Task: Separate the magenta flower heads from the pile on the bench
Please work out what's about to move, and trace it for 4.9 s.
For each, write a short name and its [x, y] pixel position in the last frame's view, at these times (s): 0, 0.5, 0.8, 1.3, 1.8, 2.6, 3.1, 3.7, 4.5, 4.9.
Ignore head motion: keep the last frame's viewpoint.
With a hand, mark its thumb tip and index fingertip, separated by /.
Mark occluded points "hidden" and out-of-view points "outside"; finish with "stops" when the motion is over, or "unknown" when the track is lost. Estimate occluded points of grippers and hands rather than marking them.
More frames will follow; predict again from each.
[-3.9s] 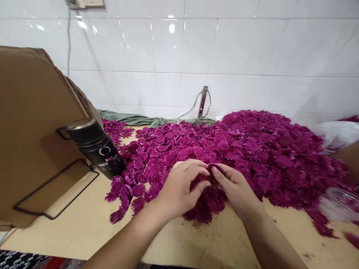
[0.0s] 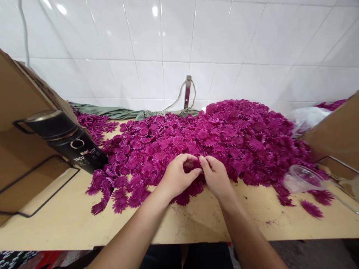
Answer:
magenta flower head stack: [196, 164] [206, 166] [204, 159] [192, 160] [201, 165] [194, 161] [188, 165] [181, 165] [186, 161] [181, 162]
left hand: [199, 168]/[199, 163] [172, 144]/[171, 139] [180, 160]/[184, 153] [188, 156]/[189, 157] [164, 153]/[167, 141] [199, 165]/[201, 158] [193, 162]/[184, 174] [186, 165]/[183, 171] [185, 167]/[187, 173] [184, 164]/[180, 173]
right hand: [200, 156]/[203, 168] [201, 169]/[199, 166] [200, 159]/[198, 161] [192, 162]/[193, 170] [198, 166]/[194, 162] [199, 156]/[195, 157] [194, 168]/[191, 168] [201, 153]/[198, 145] [189, 163]/[181, 156] [187, 158]/[181, 160]

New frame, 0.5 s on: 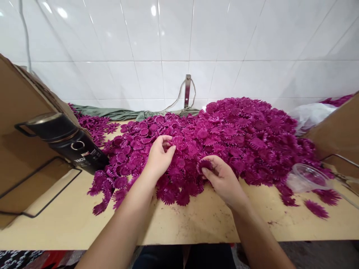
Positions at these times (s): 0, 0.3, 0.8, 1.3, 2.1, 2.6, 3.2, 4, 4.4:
magenta flower head stack: [205, 166] [203, 159] [191, 160] [200, 165] [193, 161] [186, 166] [180, 166] [185, 162] [180, 162]
left hand: [171, 145]/[170, 139] [178, 160]/[183, 154] [186, 157]/[188, 157] [162, 154]/[165, 142] [198, 166]/[200, 159] [192, 162]/[183, 175] [185, 166]/[182, 171] [184, 167]/[186, 173] [183, 165]/[179, 173]
right hand: [200, 169]/[198, 166] [199, 159]/[197, 161] [190, 162]/[192, 171] [197, 166]/[193, 163] [198, 156]/[194, 157] [192, 169]/[190, 169] [200, 153]/[196, 145] [188, 164]/[180, 156] [186, 158]/[180, 160]

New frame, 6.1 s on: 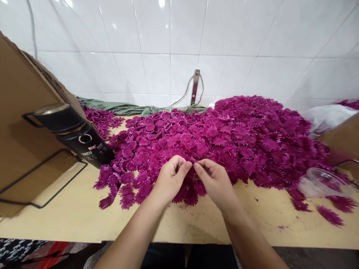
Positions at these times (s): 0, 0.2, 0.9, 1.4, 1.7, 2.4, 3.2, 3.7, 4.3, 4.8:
magenta flower head stack: [191, 161] [193, 167] [197, 165] [190, 163] [191, 163] [190, 166] [191, 166] [188, 164] [216, 158] [194, 162]
left hand: [192, 162]/[186, 171] [195, 171]/[192, 166] [200, 169]/[198, 166] [192, 160]/[185, 173] [198, 164]/[193, 173] [190, 162]/[187, 177] [189, 172]/[194, 175] [184, 166]/[184, 174] [157, 153]/[157, 158] [190, 165]/[197, 166]
right hand: [192, 165]/[193, 172] [197, 162]/[200, 174] [199, 163]/[202, 175] [193, 169]/[194, 163] [196, 166]/[193, 163] [188, 173]/[188, 164] [192, 167]/[193, 171] [190, 168]/[192, 166] [207, 158]/[207, 164] [194, 151]/[209, 166]

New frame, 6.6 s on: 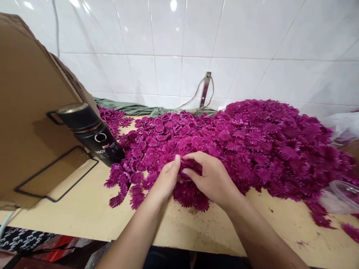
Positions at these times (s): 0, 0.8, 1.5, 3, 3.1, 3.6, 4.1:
magenta flower head stack: [188, 162] [188, 162] [179, 168] [182, 156] [182, 161] [167, 158] [167, 159]
left hand: [189, 157]/[184, 174] [185, 157]/[178, 174] [189, 166]/[185, 170] [184, 164]/[185, 152] [185, 164]/[187, 155] [171, 157]/[167, 145] [173, 155]/[174, 151]
right hand: [187, 169]/[181, 160] [183, 163]/[181, 160] [197, 148]/[193, 132] [185, 147]/[202, 159] [180, 149]/[195, 162] [190, 144]/[194, 138] [169, 164]/[168, 162]

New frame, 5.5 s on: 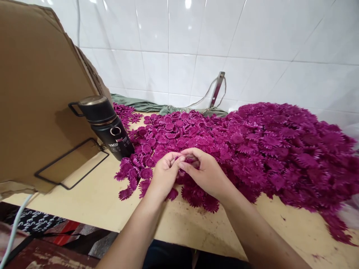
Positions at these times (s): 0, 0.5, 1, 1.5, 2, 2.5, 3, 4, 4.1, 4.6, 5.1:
magenta flower head stack: [183, 158] [184, 170] [178, 167] [174, 161] [191, 157] [200, 143] [178, 157] [178, 158] [178, 157] [180, 160] [180, 159]
left hand: [187, 157]/[184, 161] [191, 169]/[184, 157] [181, 163]/[183, 163] [180, 153]/[174, 167] [193, 162]/[196, 155] [171, 148]/[169, 149] [179, 154]/[177, 153] [182, 158]/[181, 156] [181, 157]/[179, 155] [180, 156]/[176, 155] [180, 162]/[180, 163]
right hand: [183, 160]/[181, 154] [208, 141]/[208, 144] [200, 143]/[202, 146] [195, 147]/[203, 155] [192, 148]/[206, 161] [195, 148]/[200, 145] [177, 162]/[179, 161] [176, 162]/[179, 155] [175, 163]/[179, 154] [182, 161]/[182, 161] [183, 158]/[183, 160]

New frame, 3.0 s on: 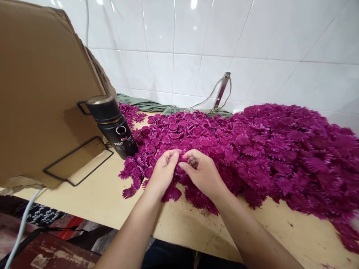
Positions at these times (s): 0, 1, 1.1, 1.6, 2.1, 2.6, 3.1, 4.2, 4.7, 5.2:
magenta flower head stack: hidden hidden hidden hidden hidden hidden [187, 158] [189, 172] [187, 169] [190, 171]
left hand: [183, 154]/[181, 153] [186, 159]/[185, 156] [185, 157]/[183, 156] [185, 157]/[180, 156] [184, 162]/[184, 163] [180, 159]/[175, 161] [181, 163]/[179, 157] [159, 148]/[156, 148] [188, 171]/[192, 169] [157, 151]/[157, 146]
right hand: [181, 163]/[183, 161] [181, 162]/[184, 156] [179, 163]/[183, 154] [186, 162]/[186, 162] [188, 159]/[187, 161] [192, 152]/[190, 142] [187, 157]/[191, 164] [187, 173]/[188, 174] [187, 164]/[192, 166] [187, 176]/[189, 169]

